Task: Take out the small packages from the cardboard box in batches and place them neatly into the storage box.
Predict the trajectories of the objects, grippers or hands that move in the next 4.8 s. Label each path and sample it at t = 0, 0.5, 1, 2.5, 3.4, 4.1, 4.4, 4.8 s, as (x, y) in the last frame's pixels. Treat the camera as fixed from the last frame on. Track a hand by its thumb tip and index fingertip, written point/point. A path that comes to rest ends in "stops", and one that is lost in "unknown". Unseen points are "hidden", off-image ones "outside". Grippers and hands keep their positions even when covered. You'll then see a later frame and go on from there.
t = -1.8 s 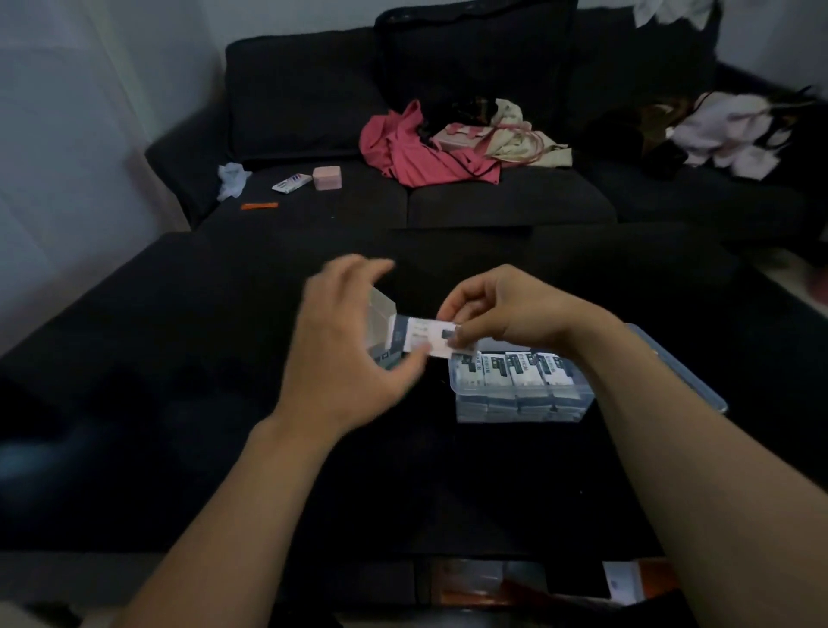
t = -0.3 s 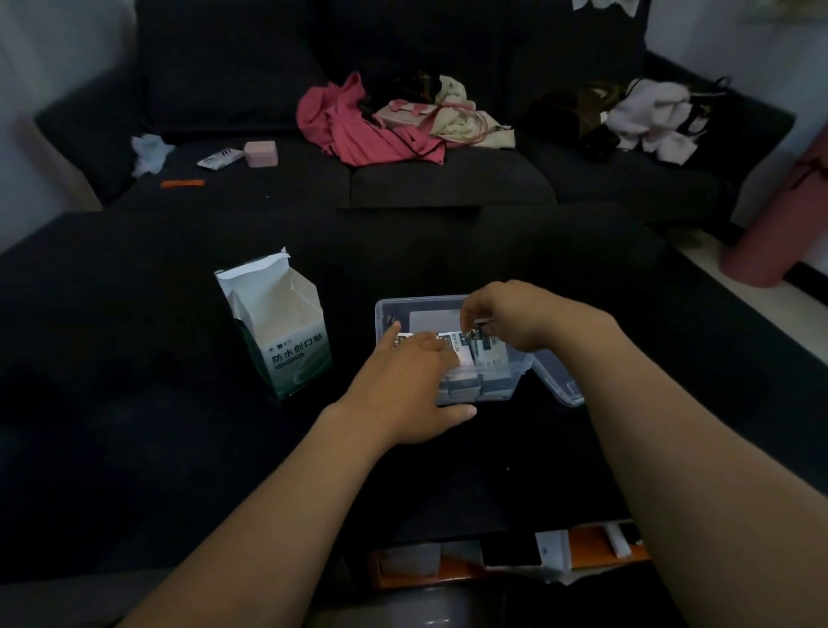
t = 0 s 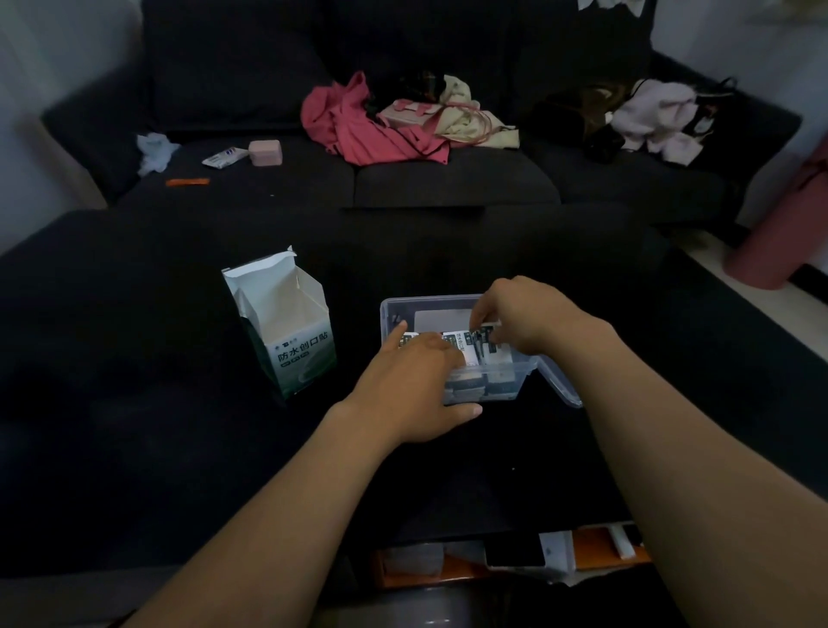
green and white cardboard box: (286, 329) (286, 329) (291, 309) (294, 299) (288, 319) stops
batch of small white packets: hidden hidden hidden hidden (373, 296) (404, 312) (419, 295) (455, 297)
left hand: (484, 404)/(466, 366) (180, 294)/(105, 256) (293, 355)/(274, 289) (312, 353)/(294, 277) (268, 310)/(204, 266) (381, 289)/(411, 308) (390, 285)/(425, 299) (392, 267)/(409, 293)
right hand: (492, 337)/(471, 325) (379, 298)/(321, 281) (334, 327)/(273, 294) (323, 309)/(299, 311) (384, 291)/(375, 286) (413, 301)/(385, 281) (438, 274)/(421, 271) (466, 270)/(450, 275)

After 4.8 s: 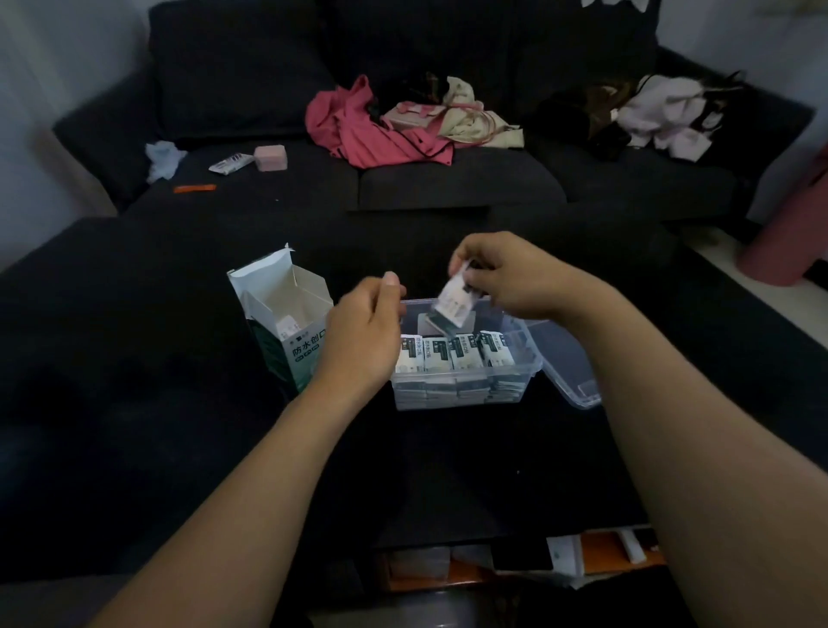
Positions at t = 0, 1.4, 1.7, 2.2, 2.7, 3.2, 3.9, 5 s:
green and white cardboard box: (285, 321) (285, 321) (285, 321) (285, 321) (309, 294) (285, 284) (334, 306) (315, 328)
batch of small white packets: (457, 299) (494, 347) (495, 348) hidden hidden hidden hidden hidden
left hand: (392, 271)/(410, 296) (451, 382)/(439, 337) (443, 370)/(434, 320) (308, 345)/(171, 281) (280, 319)/(285, 256) (281, 302)/(266, 249) (315, 333)/(331, 276) (277, 337)/(330, 288)
right hand: (467, 272)/(451, 277) (503, 352)/(462, 320) (499, 349)/(463, 316) (363, 305)/(308, 277) (340, 338)/(318, 295) (316, 332)/(287, 264) (352, 368)/(334, 335) (291, 395)/(269, 337)

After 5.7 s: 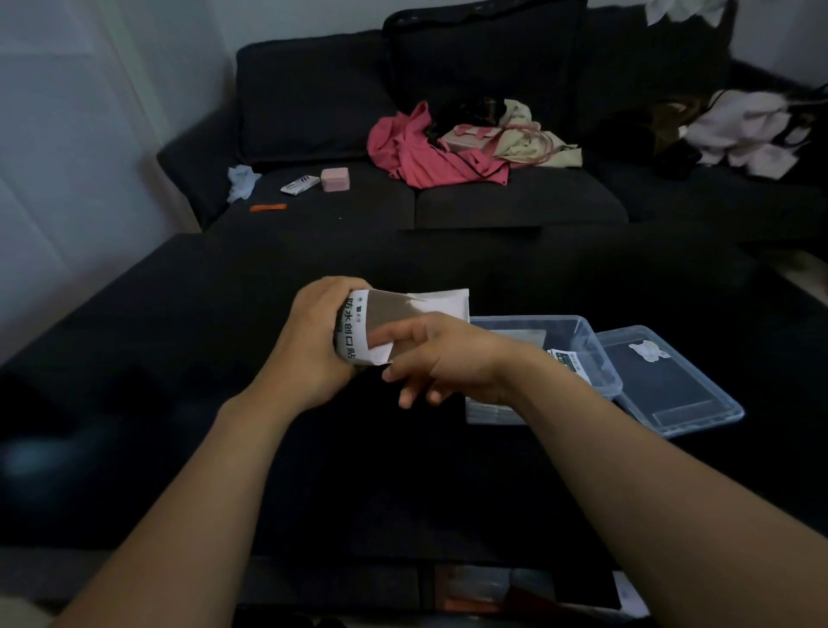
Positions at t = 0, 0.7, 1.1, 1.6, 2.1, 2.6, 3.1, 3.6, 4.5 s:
green and white cardboard box: (386, 320) (371, 299) (362, 341) (355, 338) stops
batch of small white packets: hidden (424, 299) (443, 313) (444, 311) (476, 313) (451, 308) (453, 312) (469, 304) (485, 311)
left hand: (379, 354)/(374, 297) (386, 353)/(326, 293) (406, 389)/(326, 343) (448, 314)/(428, 291) (471, 317)/(468, 315) (469, 337)/(468, 322) (452, 321)/(472, 325) (464, 324)/(481, 323) (487, 319)/(491, 315)
right hand: (385, 371)/(363, 341) (441, 302)/(442, 286) (468, 315)/(462, 302) (471, 326)/(461, 312) (493, 303)/(489, 285) (512, 283)/(500, 278) (472, 324)/(479, 321) (476, 313)/(475, 323) (502, 285)/(485, 286)

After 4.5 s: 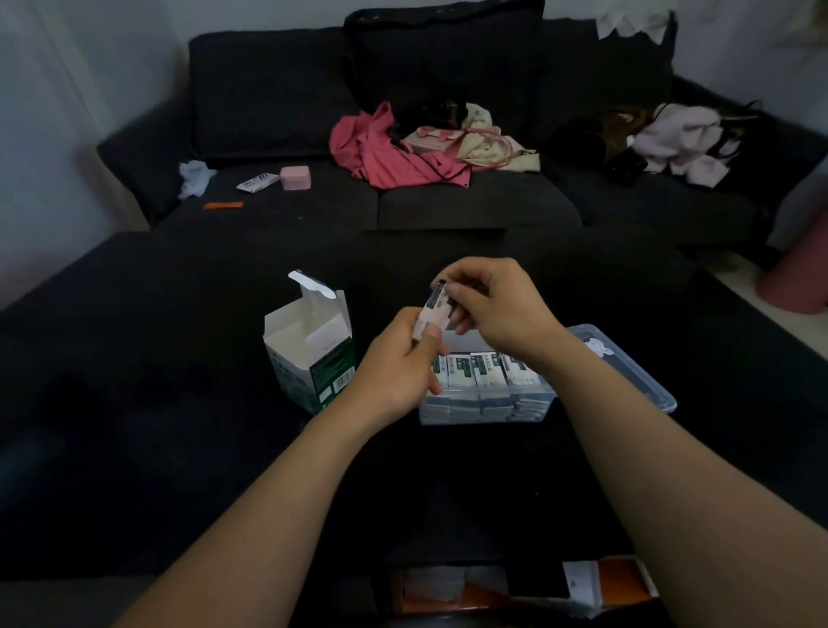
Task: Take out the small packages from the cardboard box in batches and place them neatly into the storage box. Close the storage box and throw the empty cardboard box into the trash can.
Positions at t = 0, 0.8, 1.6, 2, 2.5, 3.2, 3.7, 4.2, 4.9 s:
green and white cardboard box: (310, 347) (310, 347) (310, 347) (310, 347) (310, 347) (310, 347) (310, 347) (310, 347) outside
clear plastic lid with sticker: (621, 368) (621, 368) (605, 383) (624, 344) (484, 366) (478, 361) (479, 357) (482, 352) hidden
batch of small white packets: (436, 312) (460, 361) hidden hidden hidden hidden hidden hidden hidden
left hand: (437, 320)/(442, 316) (448, 413)/(432, 346) (424, 354)/(401, 335) (422, 355)/(415, 361) (403, 333)/(404, 367) (418, 355)/(383, 347) (409, 349)/(402, 369) (411, 319)/(403, 363) outside
right hand: (452, 286)/(435, 287) (461, 343)/(452, 349) (560, 370)/(607, 357) (589, 366)/(639, 337) (513, 406)/(489, 345) (483, 370)/(477, 318) (516, 349)/(547, 364) (512, 308)/(544, 317) outside

